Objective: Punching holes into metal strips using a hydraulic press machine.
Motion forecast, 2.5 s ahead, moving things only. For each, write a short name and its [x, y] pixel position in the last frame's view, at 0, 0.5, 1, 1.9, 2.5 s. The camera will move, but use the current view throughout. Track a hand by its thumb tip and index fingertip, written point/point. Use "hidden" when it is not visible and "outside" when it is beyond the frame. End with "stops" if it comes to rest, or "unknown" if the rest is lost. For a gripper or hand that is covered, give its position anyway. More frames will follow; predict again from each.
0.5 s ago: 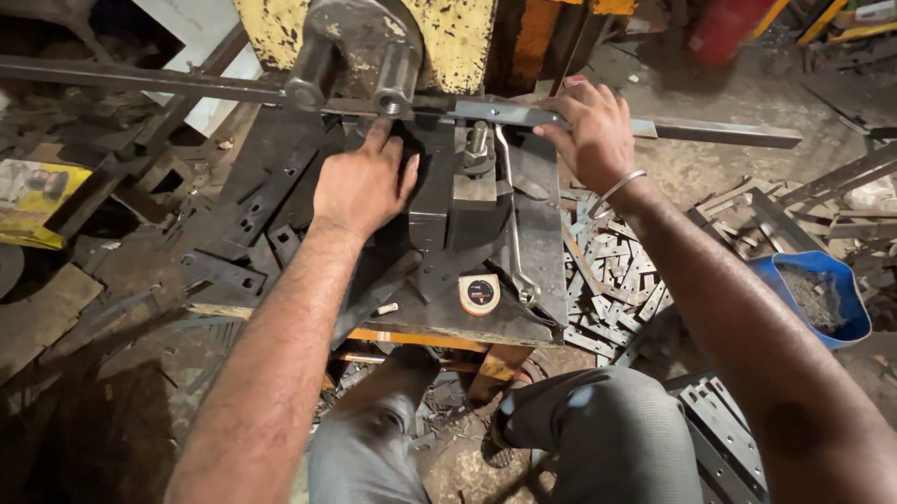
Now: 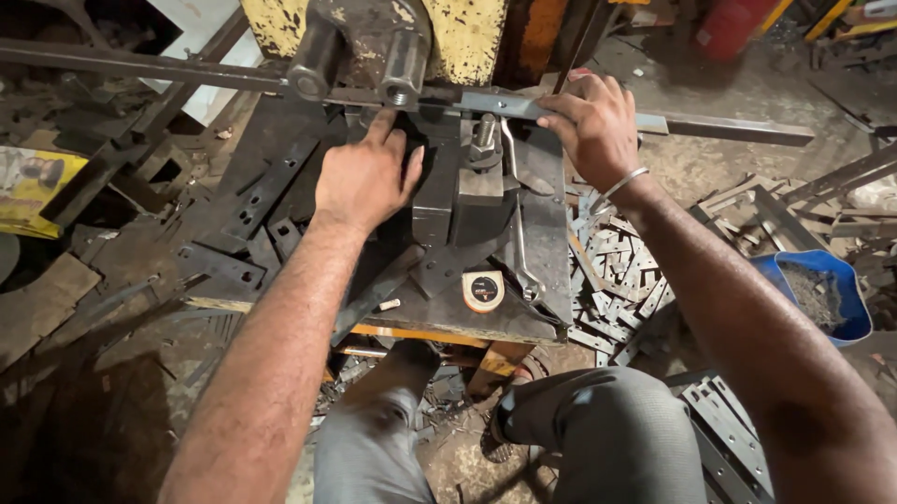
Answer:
flat gray metal strip with holes: [561, 112] [561, 113] [556, 111] [561, 111] [643, 169]
right hand: [540, 122]/[543, 103] [541, 121]/[541, 99] [535, 116]/[536, 103] [543, 126]/[535, 93] [657, 188]/[663, 165]

